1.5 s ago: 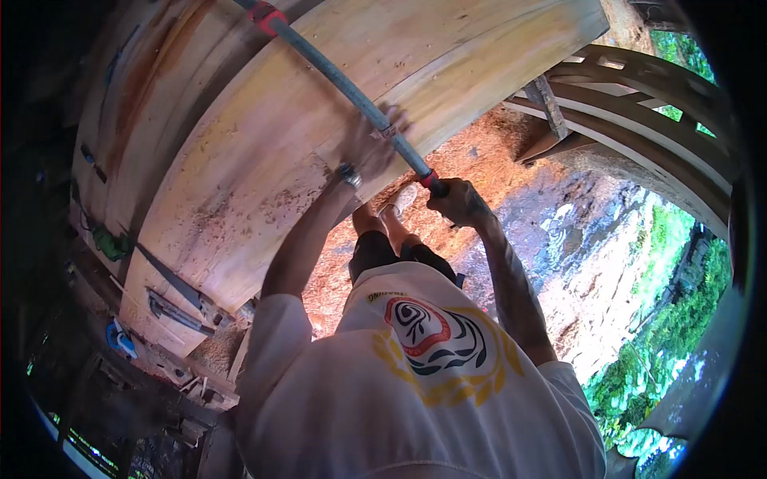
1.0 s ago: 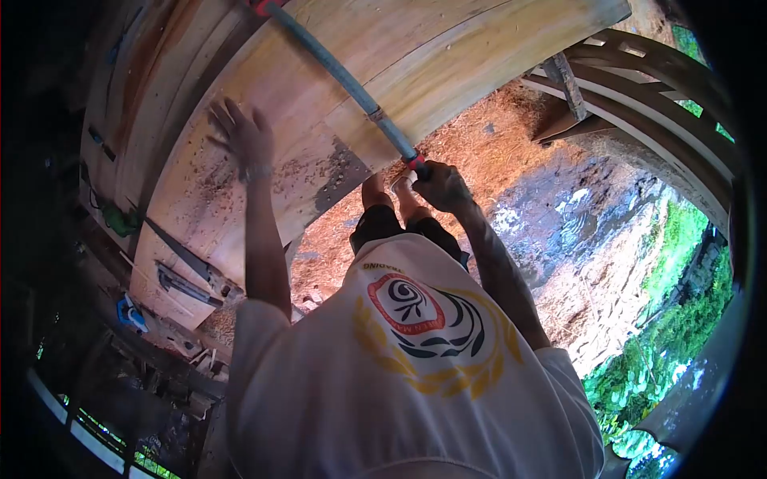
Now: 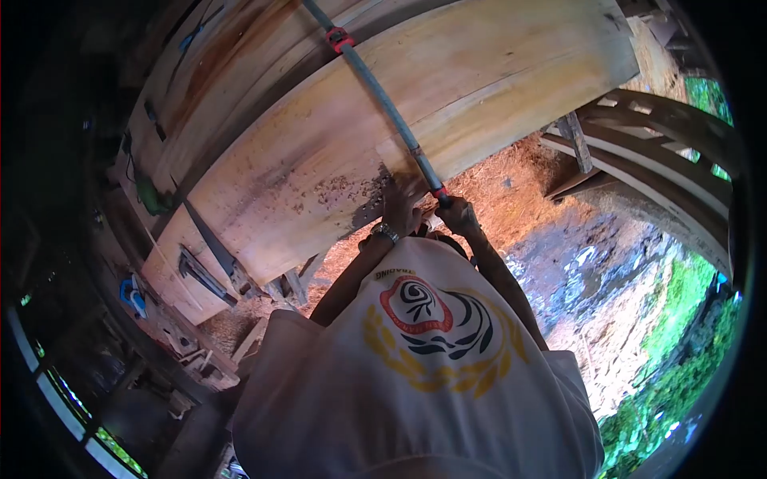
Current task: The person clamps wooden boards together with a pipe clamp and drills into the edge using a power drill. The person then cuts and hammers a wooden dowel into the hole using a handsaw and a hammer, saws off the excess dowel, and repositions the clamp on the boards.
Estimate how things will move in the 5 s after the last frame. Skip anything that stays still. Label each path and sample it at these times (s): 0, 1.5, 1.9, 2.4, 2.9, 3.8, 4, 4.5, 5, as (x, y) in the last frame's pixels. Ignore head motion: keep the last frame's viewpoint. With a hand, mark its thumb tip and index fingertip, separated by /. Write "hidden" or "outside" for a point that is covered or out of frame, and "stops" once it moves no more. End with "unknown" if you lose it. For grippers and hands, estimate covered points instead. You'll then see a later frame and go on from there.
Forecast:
pipe clamp with red jaws: (376, 93) (411, 123) (405, 118) (380, 109) (383, 115) (375, 113) (380, 120) (397, 122) (404, 124)
left hand: (421, 204)/(425, 189) (431, 179)/(424, 177) (439, 179)/(427, 180) (323, 14)/(334, 24) (326, 20)/(326, 29) (316, 21)/(311, 26) (306, 17)/(309, 26) (298, 16)/(303, 19) (310, 27)/(312, 29)
right hand: (439, 210)/(444, 208) (461, 237)/(454, 227) (465, 232)/(458, 226) (458, 232)/(452, 227) (459, 230)/(453, 227) (455, 224)/(450, 219) (464, 227)/(455, 225) (513, 235)/(498, 234) (520, 232)/(496, 226)

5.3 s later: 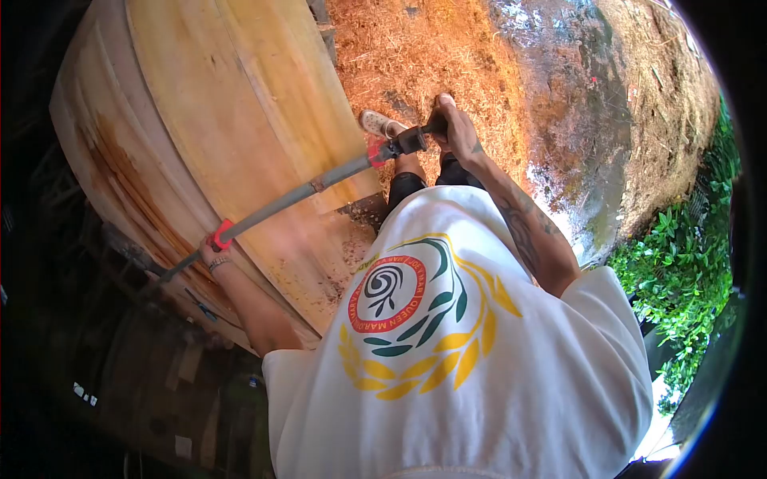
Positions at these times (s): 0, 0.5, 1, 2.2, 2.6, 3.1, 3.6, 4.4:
pipe clamp with red jaws: (296, 196) (334, 180) (361, 200) (283, 310) (256, 287) (244, 274) (239, 267) (244, 260)
left hand: (204, 234)/(207, 234) (277, 195)/(254, 185) (406, 191)/(394, 158) (383, 263)/(384, 236) (383, 248)/(367, 213) (356, 242)/(337, 217) (288, 210)/(291, 233) (283, 215)/(290, 235)
right hand: (444, 99)/(435, 132) (440, 109)/(431, 129) (455, 138)/(448, 149) (434, 264)/(443, 228) (402, 252)/(408, 226) (385, 242)/(384, 216) (368, 210)/(377, 206) (440, 137)/(401, 160)

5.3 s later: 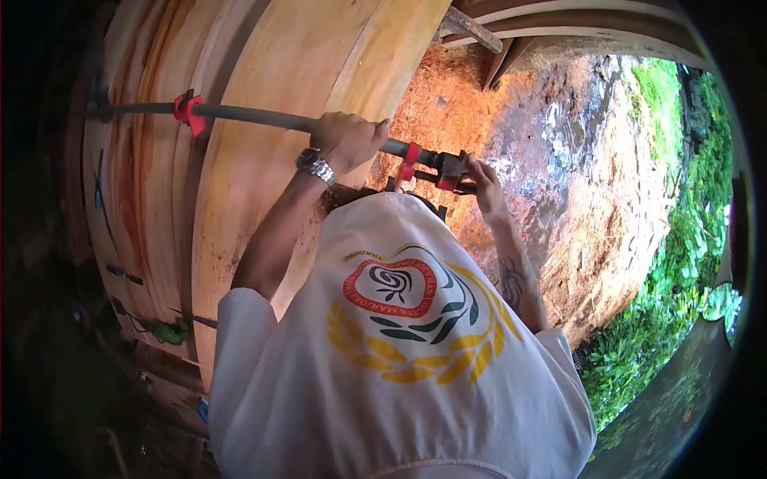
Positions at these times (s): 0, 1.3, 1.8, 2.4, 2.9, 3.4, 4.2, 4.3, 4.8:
pipe clamp with red jaws: (297, 123) (267, 138) (279, 148) (275, 143) (285, 145) (299, 141) (313, 143) (316, 142) (330, 150)
left hand: (386, 124)/(360, 141) (322, 132)/(317, 128) (186, 104)/(192, 114) (184, 100)/(195, 103) (263, 103)/(249, 94) (380, 192)/(371, 175) (381, 188)/(374, 172) (380, 189)/(374, 172) (386, 188)/(381, 172)
right hand: (474, 155)/(454, 164) (407, 200)/(413, 187) (403, 200)/(409, 191) (387, 194)/(389, 189) (385, 190)/(390, 187) (380, 199)/(385, 192) (408, 202)/(405, 200) (411, 200)/(413, 191) (408, 189)/(408, 181)

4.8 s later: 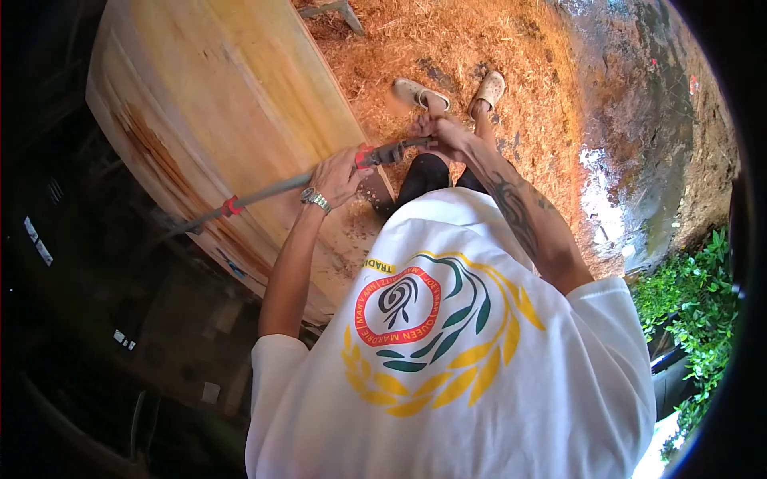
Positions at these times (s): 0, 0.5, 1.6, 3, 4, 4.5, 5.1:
pipe clamp with red jaws: (294, 183) (290, 184) (285, 181) (300, 169) (279, 184) stops
left hand: (370, 169)/(361, 151) (374, 167)/(362, 153) (373, 156)/(365, 137) (375, 150)/(378, 133) stops
right hand: (423, 128)/(417, 120) (421, 152)/(421, 153) (409, 93)/(419, 110) (421, 130)/(421, 118) (437, 146)/(417, 120) (411, 102)/(424, 119) (414, 114)/(420, 98)

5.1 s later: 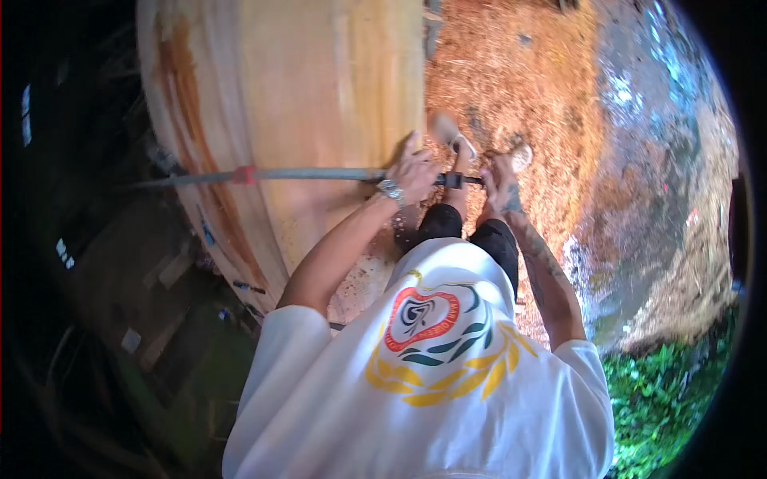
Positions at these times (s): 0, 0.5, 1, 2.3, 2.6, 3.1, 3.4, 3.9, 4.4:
left hand: (427, 181)/(433, 172) (430, 184)/(439, 172) (429, 184)/(444, 169) (432, 177)/(432, 171) (432, 173)/(430, 170) (431, 178)/(431, 174) (448, 167)/(454, 151) (436, 262)/(435, 257) (390, 348)/(395, 347)
right hand: (481, 170)/(488, 156) (472, 185)/(478, 174) (477, 184)/(481, 173) (478, 177)/(481, 183) (477, 174)/(472, 184) (471, 184)/(474, 179) (481, 172)/(484, 185) (463, 156)/(479, 164) (516, 177)/(524, 186)

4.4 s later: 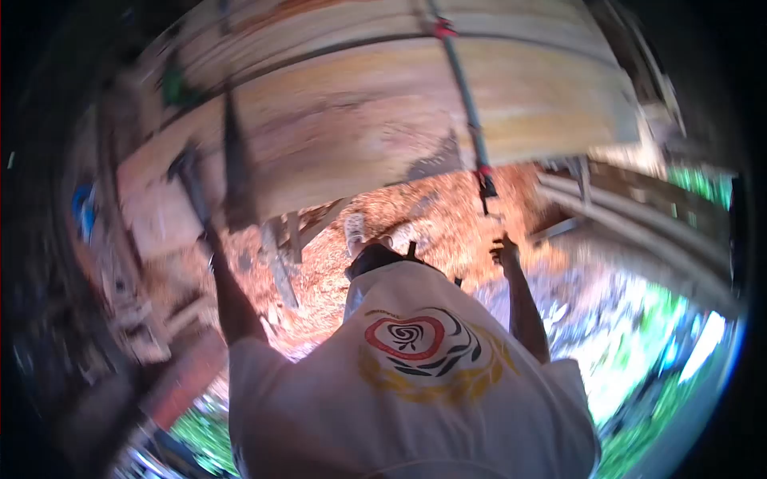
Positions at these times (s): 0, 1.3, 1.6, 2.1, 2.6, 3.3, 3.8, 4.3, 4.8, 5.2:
pipe clamp with red jaws: (464, 93) (464, 93) (464, 91) (464, 82) (463, 83) (482, 104) (465, 99) (450, 94) (452, 93) (446, 95)
black claw hammer: (193, 189) (556, 249) (516, 265) (536, 276) (542, 163) (530, 144) stops
left hand: (209, 220)/(209, 226) (514, 211)/(512, 198) (480, 147)/(494, 143) (486, 144)/(491, 145) (488, 145)/(490, 145) (499, 190)/(511, 194) (483, 202)/(487, 197) (486, 202)/(492, 196) (495, 199)/(494, 198) (487, 204)/(485, 204)
right hand: (504, 232)/(493, 242) (552, 245)/(546, 247) (525, 263)/(522, 262) (532, 262)/(532, 262) (539, 157)/(535, 165) (495, 230)/(486, 223) (481, 211)/(477, 205) (469, 215)/(448, 216) (485, 214)/(479, 219) (486, 209)/(492, 217)

